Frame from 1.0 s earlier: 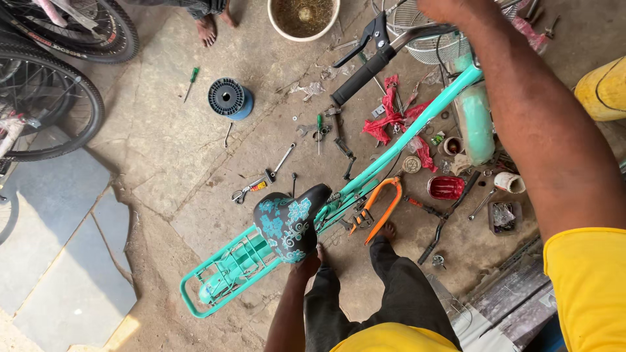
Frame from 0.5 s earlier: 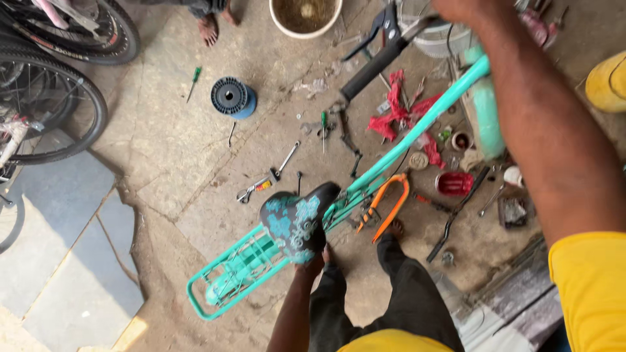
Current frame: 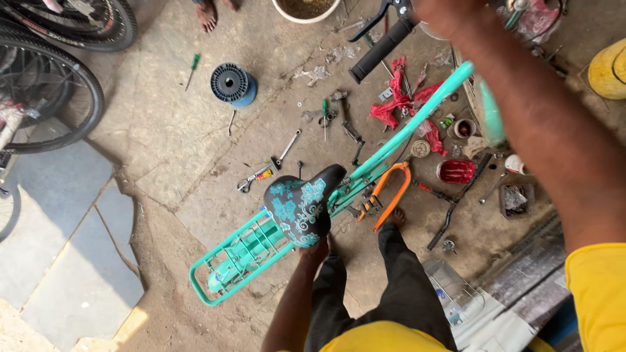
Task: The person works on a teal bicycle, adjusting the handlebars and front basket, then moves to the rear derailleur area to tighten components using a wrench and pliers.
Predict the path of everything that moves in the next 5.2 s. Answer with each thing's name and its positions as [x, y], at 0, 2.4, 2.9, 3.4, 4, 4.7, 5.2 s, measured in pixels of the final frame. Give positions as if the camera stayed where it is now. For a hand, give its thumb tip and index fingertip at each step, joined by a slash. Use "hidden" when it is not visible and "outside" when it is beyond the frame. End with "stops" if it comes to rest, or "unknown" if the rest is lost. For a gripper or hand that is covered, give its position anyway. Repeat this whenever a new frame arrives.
metal pliers: hidden hidden hidden hidden [395, 296] [390, 221] [388, 217]
black brake cable with wire end: [375, 180] [370, 184] [366, 182] [368, 183] [366, 182] [364, 182] [352, 186]
left hand: [324, 233]/[324, 211] [326, 220]/[321, 212] [326, 219]/[321, 211] [324, 216]/[319, 208] [332, 234]/[330, 234] [330, 228]/[331, 224] [325, 237]/[326, 234]

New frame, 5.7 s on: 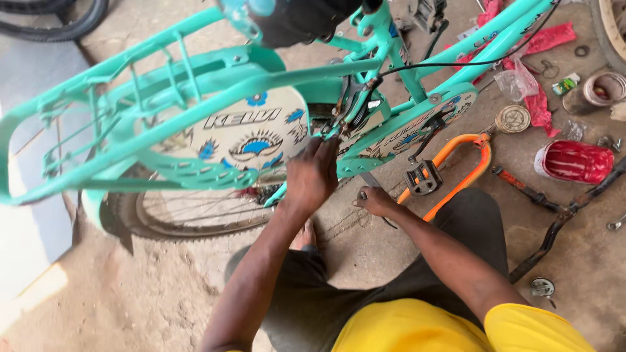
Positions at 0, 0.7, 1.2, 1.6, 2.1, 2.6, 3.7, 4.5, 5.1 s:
black brake cable with wire end: [411, 66] [407, 62] [405, 63] [405, 63] [400, 63] [400, 63] [399, 62] [398, 60] [401, 55]
left hand: [333, 151]/[336, 141] [350, 152]/[349, 147] [361, 162]/[360, 157] [325, 120]/[322, 111] [324, 110]/[323, 106] [325, 109]/[324, 112] [327, 109]/[324, 111] [325, 118]/[324, 100] [329, 120]/[328, 102]
right hand: [354, 203]/[361, 200] [369, 184]/[367, 177] [367, 146]/[354, 131] [359, 129]/[373, 127] [357, 126]/[372, 125] [356, 125]/[370, 125] [350, 127]/[365, 127] [340, 122]/[355, 123] [344, 115]/[357, 118]

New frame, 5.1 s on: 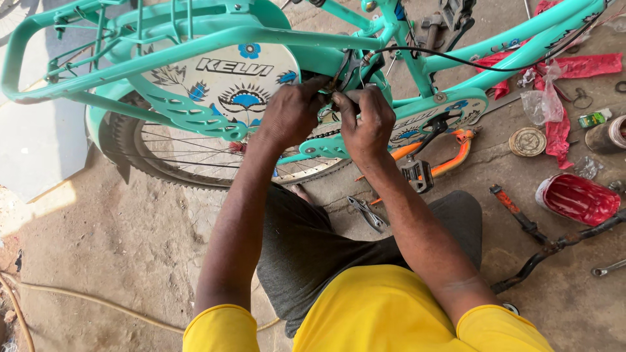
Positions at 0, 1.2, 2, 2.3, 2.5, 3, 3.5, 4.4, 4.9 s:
black brake cable with wire end: [406, 48] [411, 48] [408, 54] [408, 56] [407, 54] [406, 51] [406, 49] [397, 62] [407, 65]
left hand: [325, 99]/[329, 81] [325, 93]/[324, 91] [316, 100]/[315, 101] [316, 107]/[314, 105] [321, 107]/[317, 106] [310, 108]/[308, 118] [309, 112]/[308, 112] [308, 112]/[315, 81] [331, 136]/[311, 113]
right hand: [338, 96]/[350, 101] [333, 93]/[343, 98] [348, 99]/[344, 95] [356, 97]/[351, 89] [350, 96]/[349, 93] [357, 88]/[361, 80] [339, 92]/[339, 79] [339, 116]/[333, 111] [362, 116]/[350, 111]

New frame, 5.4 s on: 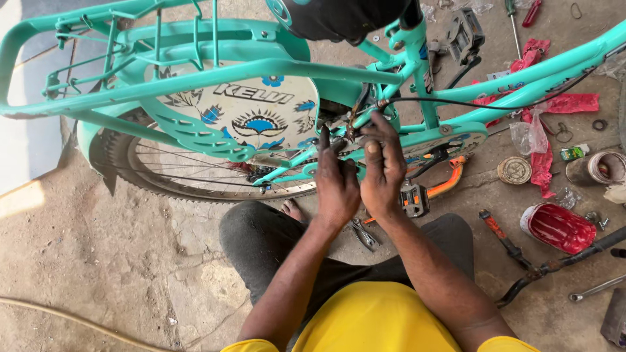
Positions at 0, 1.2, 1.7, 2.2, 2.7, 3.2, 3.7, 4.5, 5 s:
black brake cable with wire end: [416, 99] [427, 85] [431, 80] [426, 79] [424, 83] [428, 84] [418, 102] [422, 99] [424, 99]
left hand: [345, 160]/[339, 139] [346, 129]/[339, 124] [348, 131]/[341, 128] [350, 130]/[345, 130] [336, 135]/[323, 129] [334, 116]/[340, 71] [339, 104]/[345, 92] [326, 127]/[340, 94] [328, 127]/[337, 97]
right hand: [369, 145]/[362, 138] [373, 136]/[372, 139] [375, 137]/[364, 132] [380, 133]/[371, 124] [360, 126]/[355, 140] [384, 122]/[376, 141] [396, 132]/[386, 152] [347, 125]/[357, 104] [346, 128]/[356, 111]

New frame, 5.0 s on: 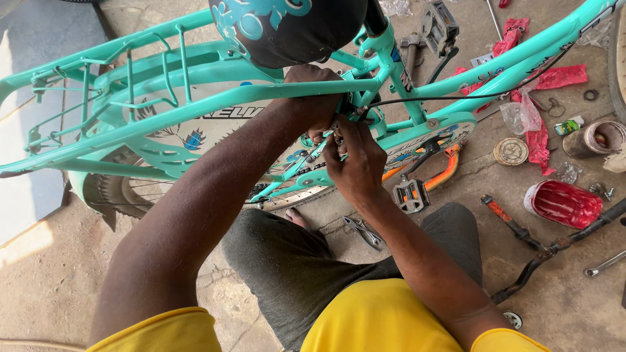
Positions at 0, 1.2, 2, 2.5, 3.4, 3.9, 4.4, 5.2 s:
small silver wrench: [371, 235] hidden hidden [349, 242] [329, 142] [356, 128] [333, 150] [350, 138]
left hand: [315, 138]/[319, 107] [322, 140]/[318, 117] [326, 130]/[329, 115] [323, 132]/[331, 114] [325, 122]/[329, 107] [312, 135]/[322, 111] [318, 126]/[326, 105] [315, 132]/[323, 111]
right hand: [332, 137]/[339, 120] [355, 219]/[357, 215] [362, 233]/[364, 234] [353, 240]/[352, 240] [316, 163]/[313, 159] [375, 132]/[374, 137] [321, 164]/[316, 166] [364, 144]/[359, 136]

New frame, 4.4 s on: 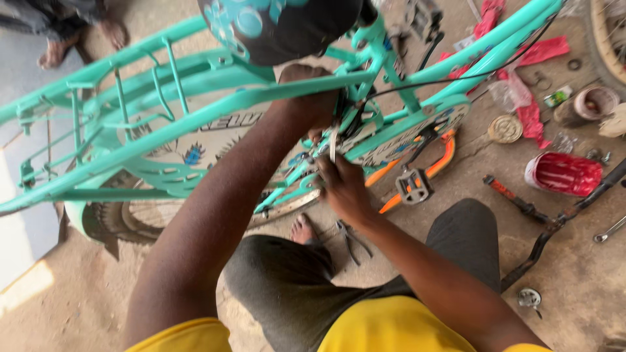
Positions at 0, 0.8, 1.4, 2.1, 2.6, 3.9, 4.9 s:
small silver wrench: [334, 145] [353, 129] [343, 137] [354, 117] [308, 211] [351, 120] [456, 107]
left hand: [315, 123]/[320, 102] [313, 130]/[317, 108] [309, 138]/[316, 106] [310, 135]/[316, 107] [318, 124]/[317, 104] [314, 134]/[318, 107] [333, 112]/[332, 94]
right hand: [322, 162]/[317, 164] [367, 134]/[359, 126] [346, 155]/[344, 132] [366, 115]/[360, 116] [321, 221]/[316, 209] [362, 120]/[356, 122] [450, 142]/[448, 113]

